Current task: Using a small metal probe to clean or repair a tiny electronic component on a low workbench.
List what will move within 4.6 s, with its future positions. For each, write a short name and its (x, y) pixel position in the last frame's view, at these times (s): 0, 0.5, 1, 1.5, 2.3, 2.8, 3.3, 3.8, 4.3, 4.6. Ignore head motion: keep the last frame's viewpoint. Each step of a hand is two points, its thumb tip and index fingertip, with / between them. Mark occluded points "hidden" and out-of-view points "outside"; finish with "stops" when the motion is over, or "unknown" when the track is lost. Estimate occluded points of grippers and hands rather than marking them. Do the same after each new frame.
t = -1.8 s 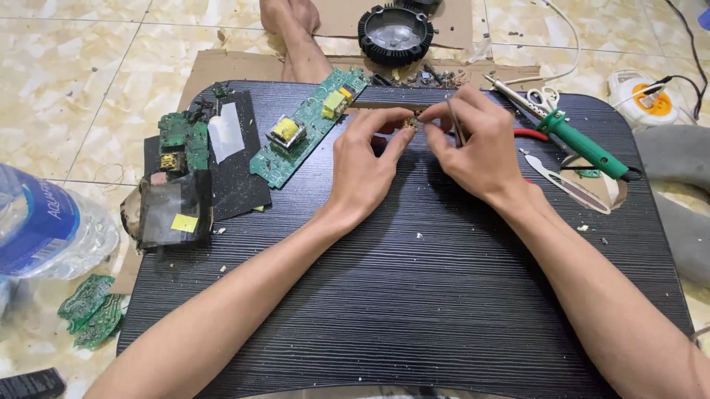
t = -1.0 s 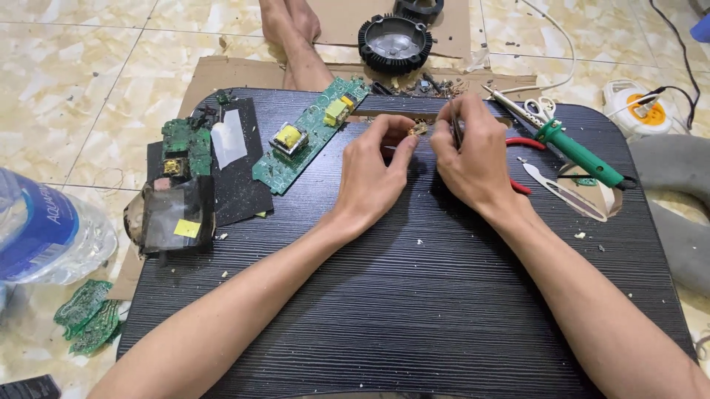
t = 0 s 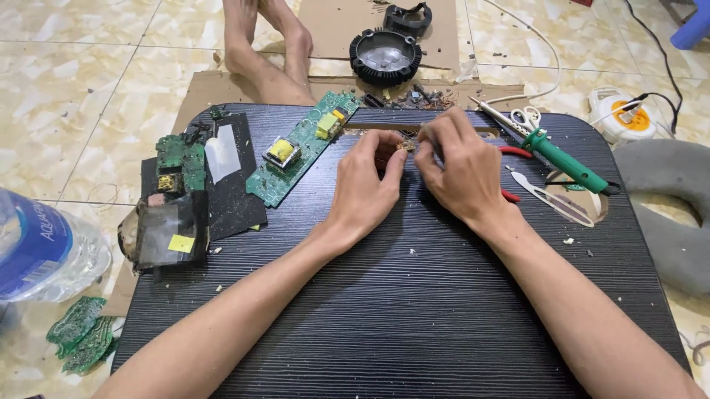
metal tweezers: (436, 150) (431, 154) (433, 154) (429, 155) (429, 155) (456, 139) (452, 140) (429, 160) (461, 133) (423, 156)
right hand: (424, 138)/(423, 137) (415, 142)/(408, 138) (416, 139)/(409, 137) (419, 140)/(402, 126) (414, 142)/(407, 140) (440, 120)/(435, 119) (436, 124)/(431, 123) (412, 144)/(397, 134) (450, 121)/(449, 116) (413, 140)/(400, 130)

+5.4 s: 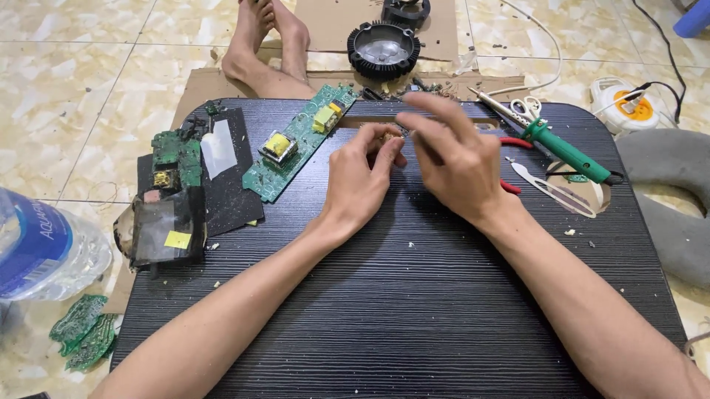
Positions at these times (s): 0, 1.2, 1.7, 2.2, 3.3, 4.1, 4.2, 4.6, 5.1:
metal tweezers: (428, 149) (424, 149) (459, 133) (468, 118) (439, 138) (433, 140) stops
left hand: (399, 140)/(403, 136) (399, 145)/(405, 137) (401, 144)/(405, 134) (405, 150)/(410, 146) (396, 141)/(398, 127) (389, 134)/(389, 130) (389, 134)/(389, 132) (392, 134)/(386, 131) (386, 130)/(382, 126)
right hand: (414, 127)/(396, 115) (407, 131)/(390, 123) (438, 106)/(430, 112) (446, 105)/(444, 100) (417, 127)/(405, 123) (403, 136)/(401, 134) (402, 139)/(399, 137) (403, 141)/(398, 136) (410, 138)/(401, 121)

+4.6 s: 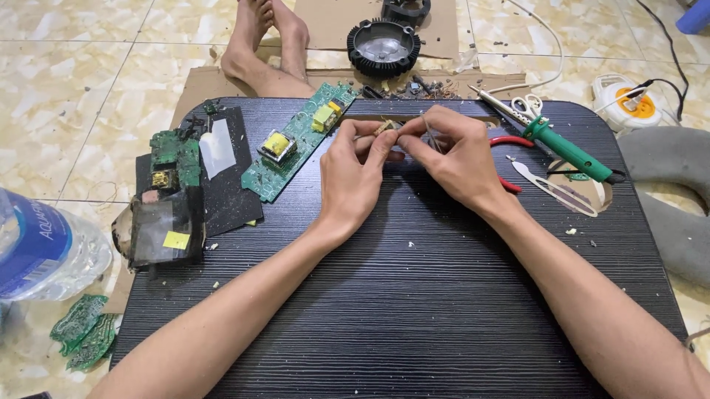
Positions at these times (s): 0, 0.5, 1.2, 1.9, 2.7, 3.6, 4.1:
metal tweezers: (434, 140) (435, 142) (438, 143) (438, 145) (444, 164) (450, 166) (454, 165)
left hand: (392, 133)/(386, 130) (385, 129)/(382, 125) (392, 127)/(392, 125) (394, 132)/(392, 122) (378, 121)/(398, 133) (387, 125)/(395, 135) (406, 138)/(402, 118)
right hand: (402, 140)/(398, 135) (410, 137)/(401, 120) (408, 127)/(405, 120) (413, 130)/(401, 123) (410, 131)/(403, 124) (412, 131)/(404, 127) (418, 128)/(409, 120)

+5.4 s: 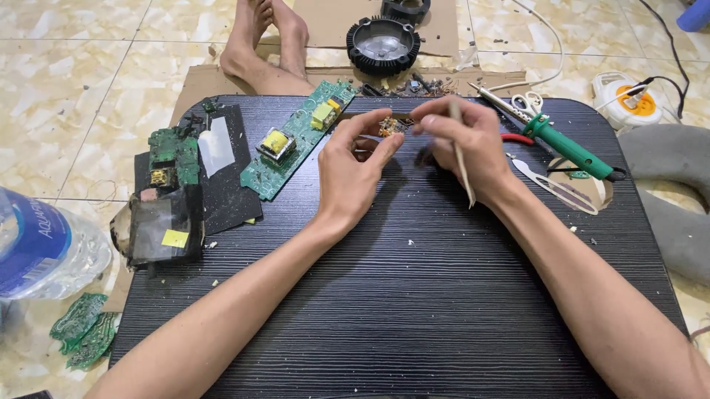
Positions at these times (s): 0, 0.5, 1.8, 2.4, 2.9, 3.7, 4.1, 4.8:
metal tweezers: (460, 153) (465, 136) (448, 111) (453, 110) (449, 110) (452, 113) (468, 107) (469, 108)
left hand: (402, 136)/(388, 112) (403, 147)/(393, 123) (396, 142)/(388, 119) (395, 142)/(388, 118) (402, 142)/(397, 120) (401, 139)/(398, 126) stops
right hand: (427, 117)/(418, 108) (505, 70)/(456, 110) (431, 105)/(440, 102) (422, 121)/(436, 107) (428, 117)/(437, 105) (434, 120)/(444, 105) (448, 104)/(462, 98) (443, 106)/(457, 99)

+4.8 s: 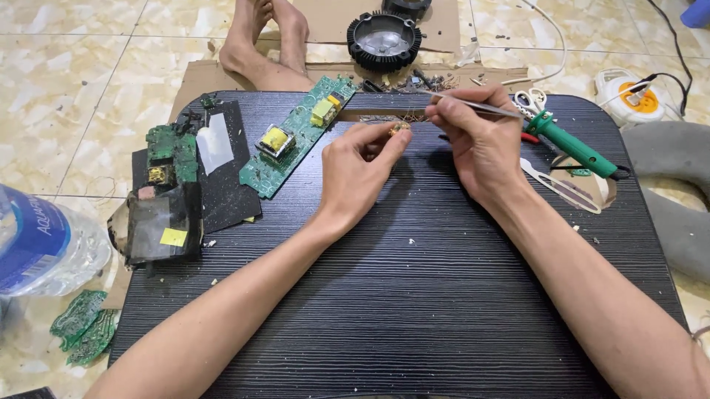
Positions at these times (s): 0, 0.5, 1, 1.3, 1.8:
metal tweezers: (473, 104) (469, 108) (444, 108) (459, 98) (431, 110)
left hand: (407, 136)/(401, 124) (399, 131)/(395, 124) (408, 145)/(404, 137) (403, 141)/(399, 137) (408, 147)/(403, 144)
right hand: (446, 102)/(460, 95) (452, 95)/(438, 110) (416, 129)/(413, 121) (430, 104)/(424, 102) (411, 135)/(404, 105)

